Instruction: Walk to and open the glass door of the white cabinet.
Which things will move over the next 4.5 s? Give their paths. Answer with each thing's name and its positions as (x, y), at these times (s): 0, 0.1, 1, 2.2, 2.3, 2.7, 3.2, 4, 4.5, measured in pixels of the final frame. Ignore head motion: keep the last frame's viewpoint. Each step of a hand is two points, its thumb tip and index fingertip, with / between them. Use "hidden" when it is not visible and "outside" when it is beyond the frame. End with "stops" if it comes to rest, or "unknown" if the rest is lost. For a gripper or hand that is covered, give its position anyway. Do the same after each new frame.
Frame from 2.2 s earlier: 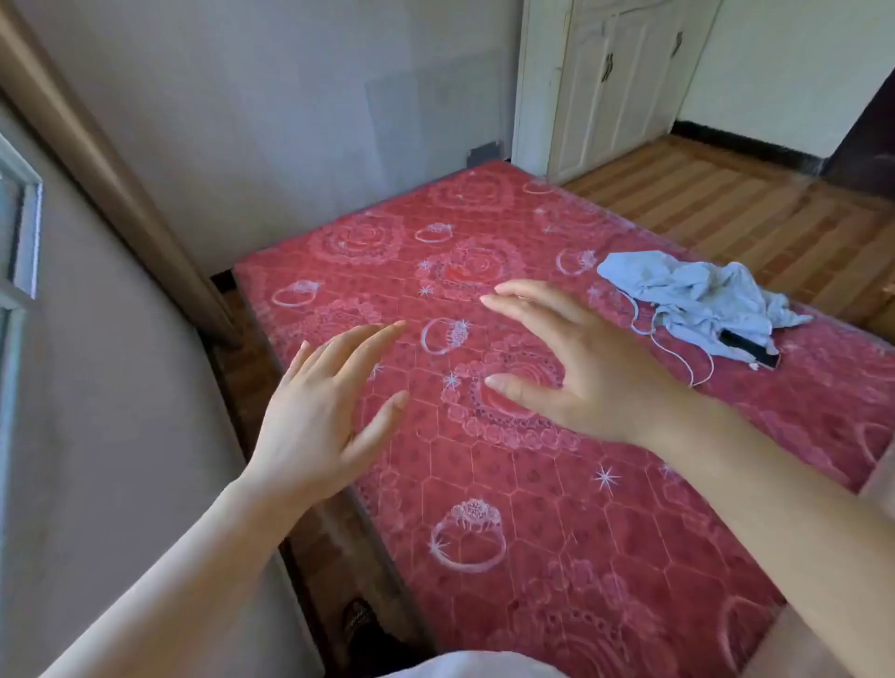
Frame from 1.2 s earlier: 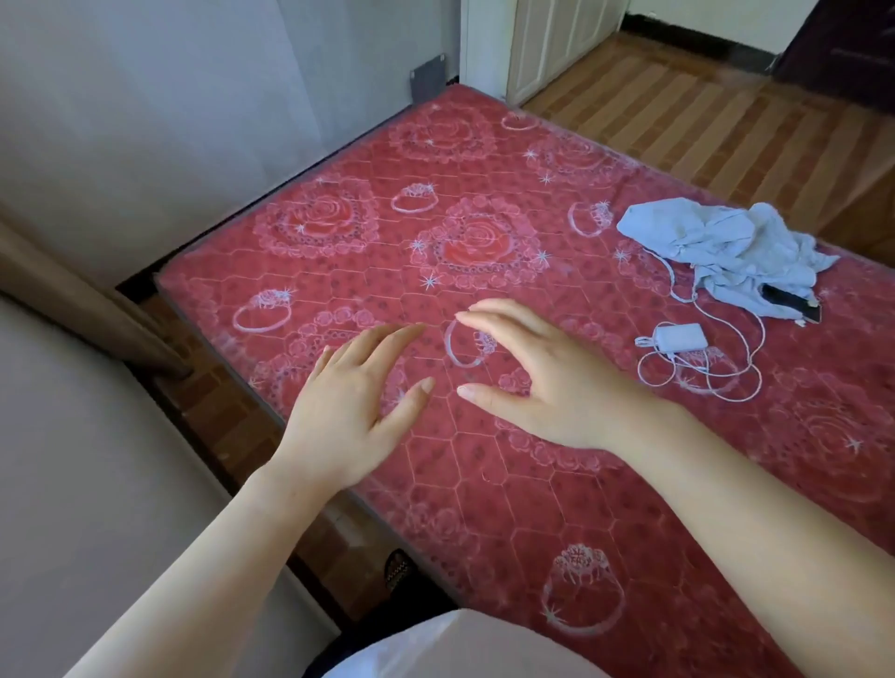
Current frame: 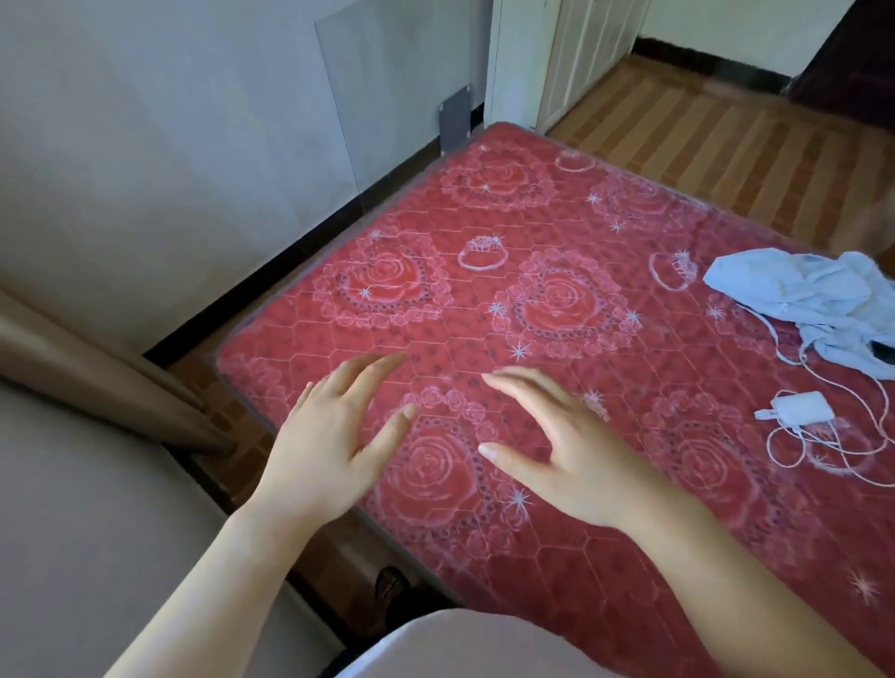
left hand: (413, 402)/(409, 353) (374, 365)/(376, 321) (191, 217)/(211, 203) (63, 63)/(101, 72) (30, 40)/(73, 53) (0, 30)/(42, 41) (69, 3)/(112, 16) outside outside
right hand: (482, 446)/(477, 370) (431, 406)/(429, 340) (218, 225)/(229, 193) (70, 74)/(115, 75) (51, 61)/(90, 60) (28, 51)/(62, 44) (94, 26)/(126, 24) outside outside

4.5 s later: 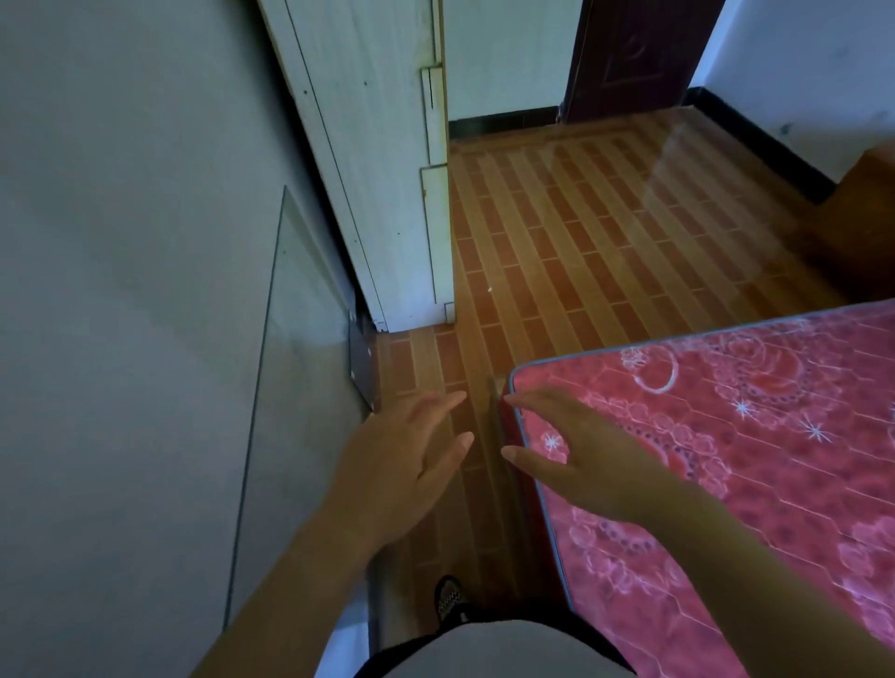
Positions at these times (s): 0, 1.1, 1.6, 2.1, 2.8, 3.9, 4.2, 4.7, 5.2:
left hand: (477, 435)/(470, 389) (410, 116)/(415, 118) (488, 75)/(497, 79) (600, 19)/(605, 20) outside outside outside outside outside
right hand: (508, 454)/(499, 392) (429, 134)/(431, 124) (493, 82)/(504, 84) (602, 30)/(608, 34) outside outside outside outside outside

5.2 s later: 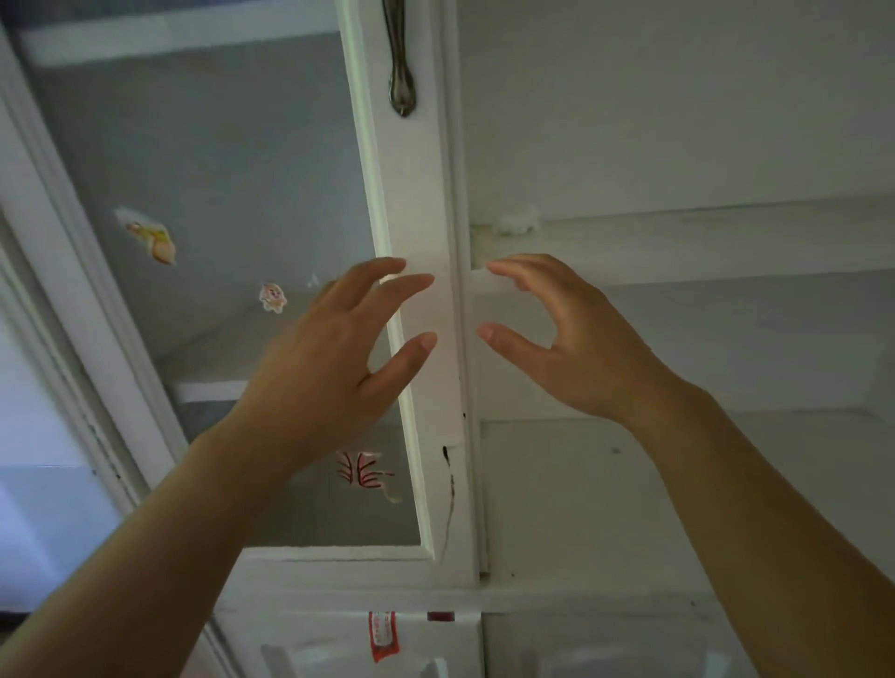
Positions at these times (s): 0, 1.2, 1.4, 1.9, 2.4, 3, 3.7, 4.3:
white-framed glass cabinet door: (245, 266) (245, 266) outside outside outside outside outside outside
left hand: (435, 335)/(433, 272) (436, 8)/outside (426, 14)/outside (401, 27)/outside (374, 32)/outside (355, 1)/outside unknown
right hand: (479, 321)/(484, 258) (452, 35)/outside (444, 48)/outside (453, 43)/outside (462, 53)/outside (452, 130)/outside (255, 194)/outside unknown

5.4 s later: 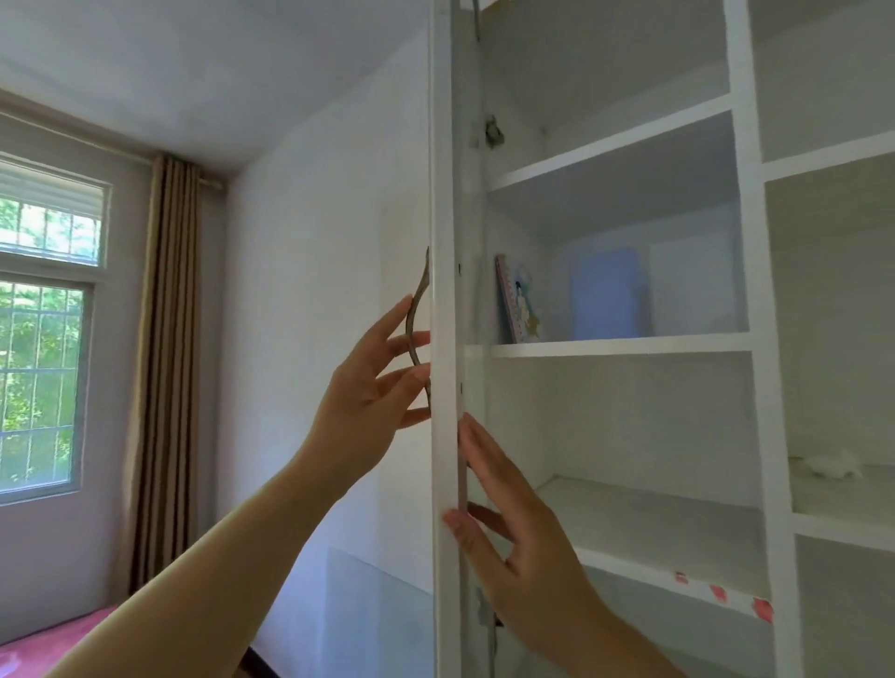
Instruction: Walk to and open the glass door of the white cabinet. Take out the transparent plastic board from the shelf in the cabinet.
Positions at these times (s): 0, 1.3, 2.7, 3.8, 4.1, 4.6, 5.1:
white-framed glass cabinet door: (454, 350) (422, 333) (456, 275) stops
left hand: (428, 369)/(419, 296) (274, 379)/(265, 330) (543, 380)/(553, 356) (571, 304)/(575, 289) (593, 270)/(594, 257) (591, 278)/(593, 267) (593, 280)/(596, 267)
right hand: (439, 505)/(461, 417) (216, 483)/(271, 409) (603, 411)/(599, 375) (608, 303)/(616, 282) (621, 261)/(632, 240) (646, 262)/(665, 229) (638, 264)/(657, 231)

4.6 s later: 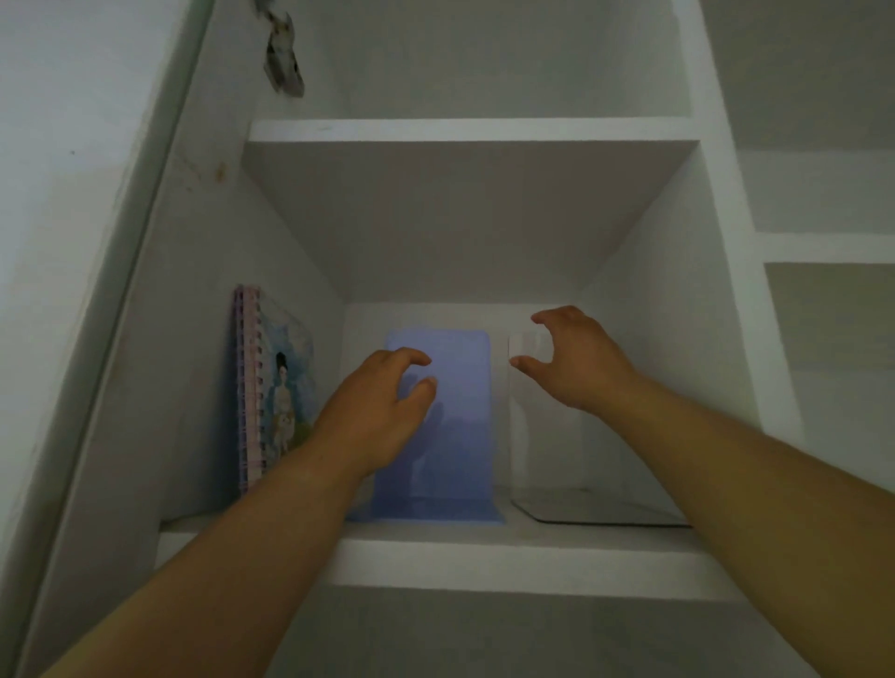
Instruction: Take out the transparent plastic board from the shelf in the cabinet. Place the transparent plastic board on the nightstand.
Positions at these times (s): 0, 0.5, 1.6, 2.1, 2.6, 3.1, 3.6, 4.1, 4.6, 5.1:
transparent plastic board: (566, 440) (564, 429) (568, 433) (562, 437) (544, 421) (548, 412) hidden hidden hidden hidden
left hand: (431, 371)/(433, 350) (436, 375)/(441, 351) (442, 365)/(442, 339) (488, 400)/(472, 340) (485, 417)/(463, 330) (455, 406)/(413, 253) unknown
right hand: (511, 357)/(534, 313) (503, 359)/(527, 312) (503, 362)/(517, 287) (521, 396)/(566, 282) (517, 419)/(584, 289) (511, 408)/(608, 203) unknown

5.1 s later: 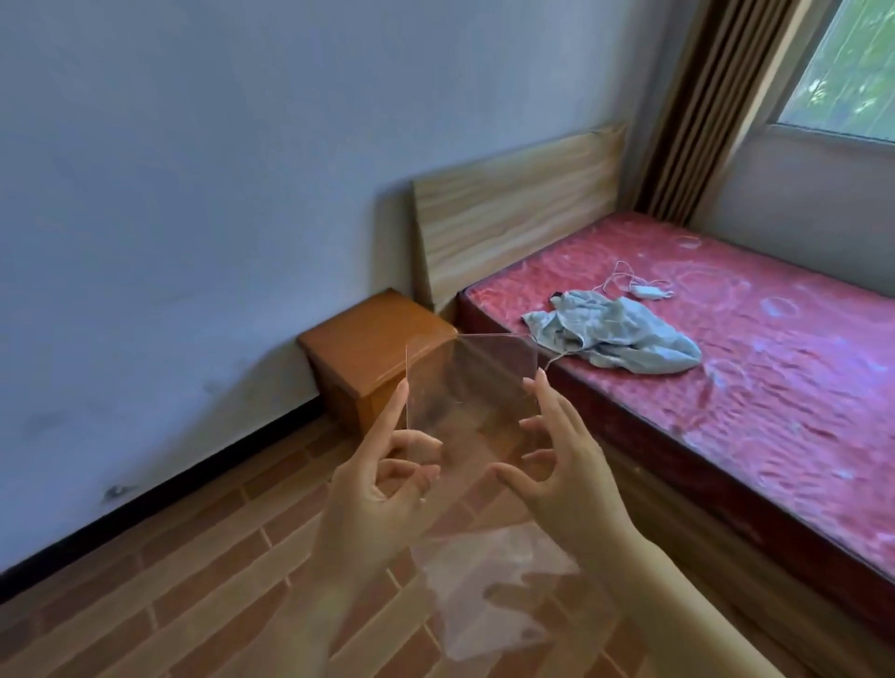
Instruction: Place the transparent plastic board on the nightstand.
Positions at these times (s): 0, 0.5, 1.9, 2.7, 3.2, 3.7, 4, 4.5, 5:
transparent plastic board: (475, 482) (503, 289) (388, 269) (387, 290) stops
left hand: (442, 470)/(409, 383) (481, 283)/(468, 229) (380, 273)/(366, 251) (381, 298)/(369, 277) (380, 296)/(367, 274) (377, 299)/(366, 281) (376, 291)/(367, 279) (383, 228)/(377, 223) (392, 179)/(385, 179)
right hand: (485, 470)/(539, 364) (505, 288)/(534, 233) (389, 271)/(394, 246) (387, 289)/(394, 264) (385, 285)/(390, 262) (390, 287)/(397, 267) (387, 282)/(390, 268) (394, 232)/(396, 226) (404, 188)/(401, 182)

